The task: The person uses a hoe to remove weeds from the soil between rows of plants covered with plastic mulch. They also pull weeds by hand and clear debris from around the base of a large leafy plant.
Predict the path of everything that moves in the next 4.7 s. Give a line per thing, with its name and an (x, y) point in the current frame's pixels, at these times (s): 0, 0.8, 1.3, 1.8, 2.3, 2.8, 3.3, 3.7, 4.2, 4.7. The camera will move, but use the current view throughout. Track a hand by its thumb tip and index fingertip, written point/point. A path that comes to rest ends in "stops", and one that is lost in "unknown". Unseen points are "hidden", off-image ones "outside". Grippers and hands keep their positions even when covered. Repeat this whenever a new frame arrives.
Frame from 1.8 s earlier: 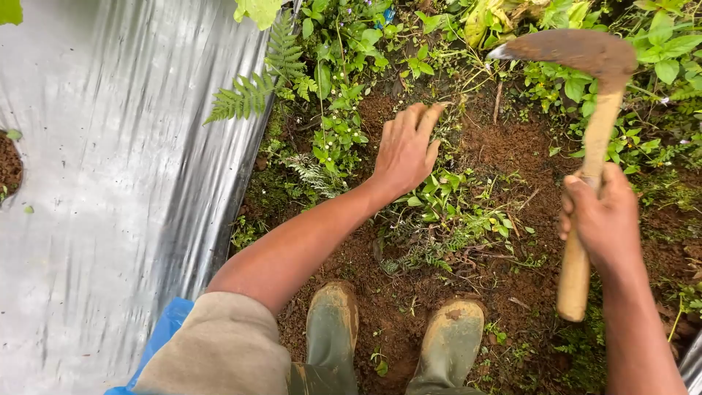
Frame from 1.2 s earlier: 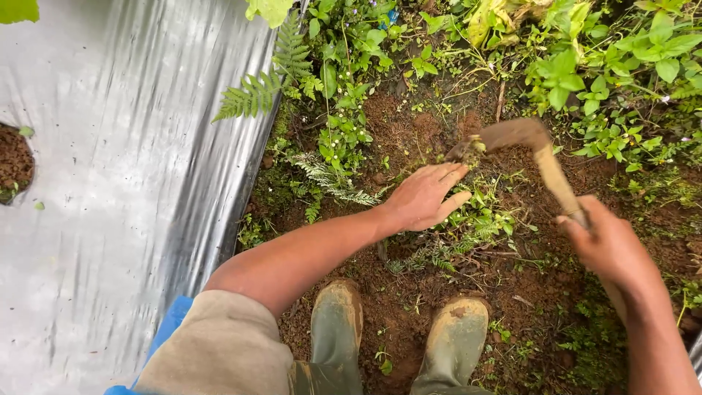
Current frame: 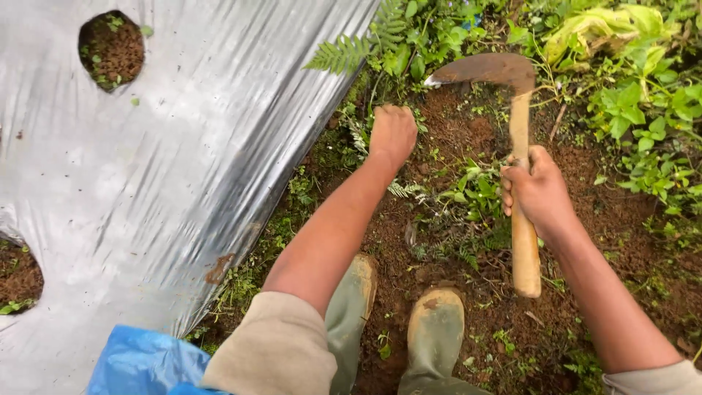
sickle-shaped hoe with wooden handle: (520, 143) (480, 163) (489, 163) (500, 153) (495, 183) (599, 225) (556, 194) (565, 219) (653, 212) (583, 229)
bunch of leafy weeds: (477, 200) (477, 200) (477, 200) (477, 200) (477, 200) (509, 219) (485, 195) (492, 207) (495, 196) (510, 206)
silvery-green fern frond: (362, 148) (362, 148) (362, 148) (362, 148) (366, 166) (374, 153) (361, 136) stops
left hand: (406, 129)/(391, 133) (403, 140)/(399, 139) (406, 182)/(387, 136) (382, 169)/(379, 153) (411, 164)/(410, 173) (488, 213)/(480, 217) (457, 187)/(434, 144) (461, 186)/(447, 180) (463, 178)/(438, 153) (493, 194)/(478, 175)
right hand: (505, 166)/(508, 165) (476, 195)/(477, 191) (488, 194)/(488, 191) (496, 189)/(497, 191) (498, 217)/(502, 217) (610, 272)/(618, 267) (547, 230)/(555, 236) (566, 257)/(574, 257) (621, 244)/(628, 245) (575, 264)/(590, 267)

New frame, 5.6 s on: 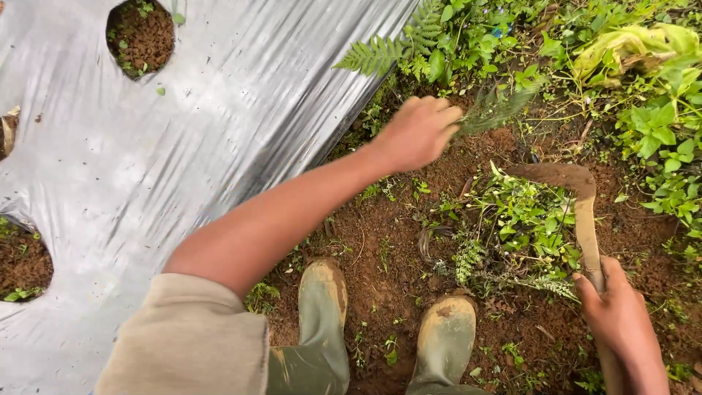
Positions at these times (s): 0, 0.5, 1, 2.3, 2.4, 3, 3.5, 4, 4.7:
sickle-shaped hoe with wooden handle: (588, 244) (616, 227) (493, 161) (472, 189) (491, 174) (663, 182) (578, 163) (495, 146) (537, 136)
silvery-green fern frond: (499, 108) (484, 120) (472, 98) (523, 144) (522, 125) (530, 138) (490, 137) stops
left hand: (456, 131)/(454, 134) (463, 147)/(457, 163) (444, 133)/(436, 125) (488, 171)/(497, 167) (491, 167)/(501, 168) (515, 219)/(487, 203) (410, 101)/(448, 68) (406, 79)/(397, 77) (386, 98)/(393, 95)
right hand: (577, 278)/(581, 276) (594, 261)/(599, 256) (472, 195)/(475, 185) (456, 217)/(462, 193) (476, 208)/(483, 181) (588, 204)/(608, 209) (528, 194)/(537, 193) (465, 183)/(470, 172) (499, 179)/(503, 166)

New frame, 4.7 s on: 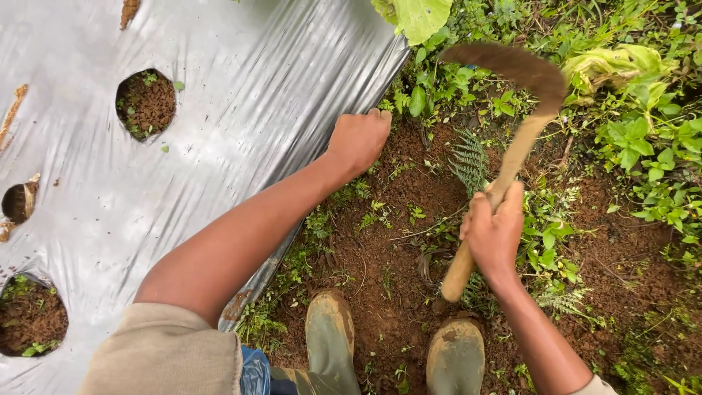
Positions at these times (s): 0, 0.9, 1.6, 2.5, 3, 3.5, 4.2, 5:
sickle-shaped hoe with wooden handle: (512, 159) (504, 168) (576, 176) (549, 213) (618, 211) (628, 225) (651, 244) (657, 265)
bunch of leafy weeds: (535, 233) (535, 233) (535, 233) (525, 240) (523, 228) (531, 230) (532, 219) (532, 219)
silvery-green fern frond: (469, 162) (469, 162) (469, 162) (478, 204) (486, 166) stops
bright green fern frond: (352, 99) (352, 99) (352, 99) (352, 99) (352, 99) (432, 239) (462, 237) (453, 216)
left hand: (371, 132)/(378, 129) (384, 156)/(394, 156) (454, 240)/(450, 249) (428, 207)/(421, 178) (421, 211)/(401, 176) (496, 251)/(480, 226) (478, 240)/(463, 197) (466, 271)/(458, 260)
right hand: (483, 201)/(485, 189) (479, 212)/(478, 202) (537, 218)/(547, 216) (564, 240)/(564, 250) (608, 242)/(621, 237) (602, 258)/(612, 256) (620, 266)/(633, 270) (629, 277)/(646, 289)

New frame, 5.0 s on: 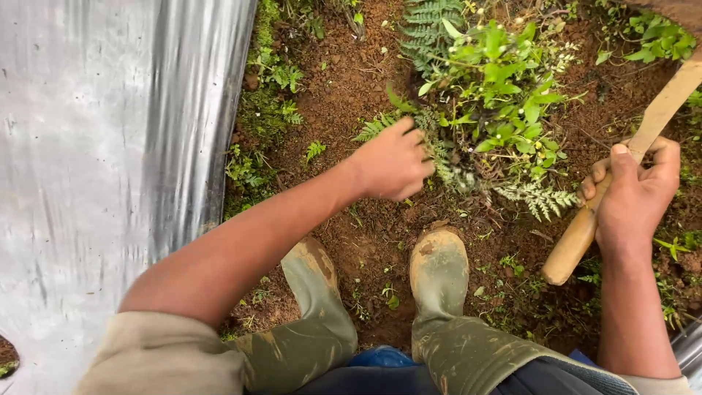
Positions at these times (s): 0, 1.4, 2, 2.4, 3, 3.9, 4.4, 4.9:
sickle-shaped hoe with wooden handle: (654, 121) (620, 100) (541, 110) stops
left hand: (428, 183)/(419, 172) (583, 144)/(598, 138) outside outside outside outside outside outside
right hand: (617, 146)/(637, 156) (624, 135)/(635, 119) (599, 143)/(602, 115) outside outside outside outside outside

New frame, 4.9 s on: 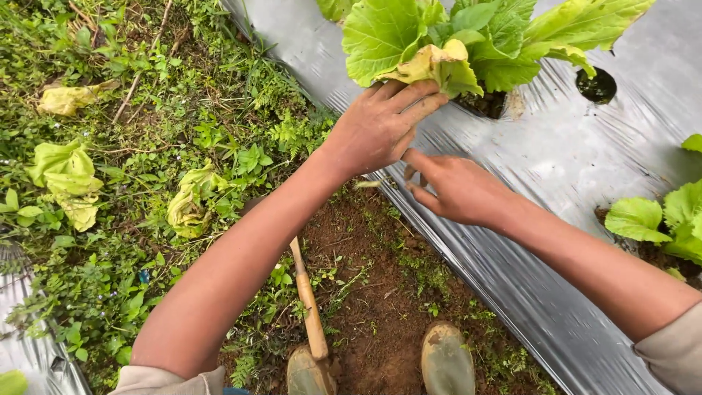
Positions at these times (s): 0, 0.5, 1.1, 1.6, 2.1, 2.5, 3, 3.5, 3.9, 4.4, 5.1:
small clump of plant debris with soil: hidden hidden hidden hidden (419, 81) (392, 81) (347, 238) hidden hidden hidden hidden
left hand: (408, 117)/(445, 95) (425, 106)/(447, 97) (416, 108)/(435, 58) (411, 83)/(417, 71) (419, 92)/(409, 104) (381, 97)/(385, 112) (344, 197)/(323, 199) (451, 89)/(441, 85) (414, 60)/(409, 68) (418, 66)/(418, 70) (470, 88)/(456, 93)
right hand: (414, 192)/(408, 169) (432, 125)/(438, 114) (437, 107)/(445, 55) (441, 103)/(449, 50) (443, 104)/(446, 50) (450, 104)/(451, 50) (457, 102)/(449, 52) (479, 89)/(454, 49) (474, 86)/(453, 45) (475, 86)/(451, 46) (496, 63)/(460, 52)

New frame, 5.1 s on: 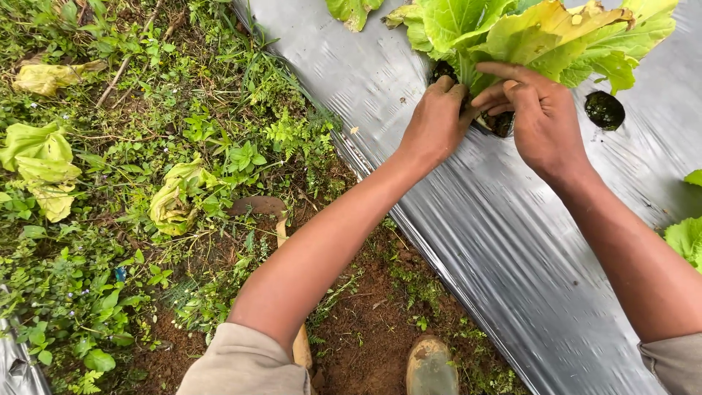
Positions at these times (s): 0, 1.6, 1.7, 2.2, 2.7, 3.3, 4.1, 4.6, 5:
broad-leaved weed with roots: hidden (394, 95) (400, 106) (417, 98) (294, 61) (294, 259) (295, 255) hidden hidden
left hand: (479, 105)/(464, 109) (434, 107)/(430, 110) (411, 97)/(414, 102) (425, 101)/(435, 90) (353, 64)/(354, 65) (270, 256)/(270, 247) (386, 125)/(390, 119) (434, 64)/(476, 20) (439, 57)/(467, 27)
right hand: (515, 86)/(476, 70) (498, 140)/(508, 110) (478, 139)/(477, 104) (484, 112)/(480, 76) (489, 113)/(486, 77) (489, 102)/(489, 69) (417, 127)/(418, 63) (490, 83)/(501, 23) (508, 76)/(502, 29)

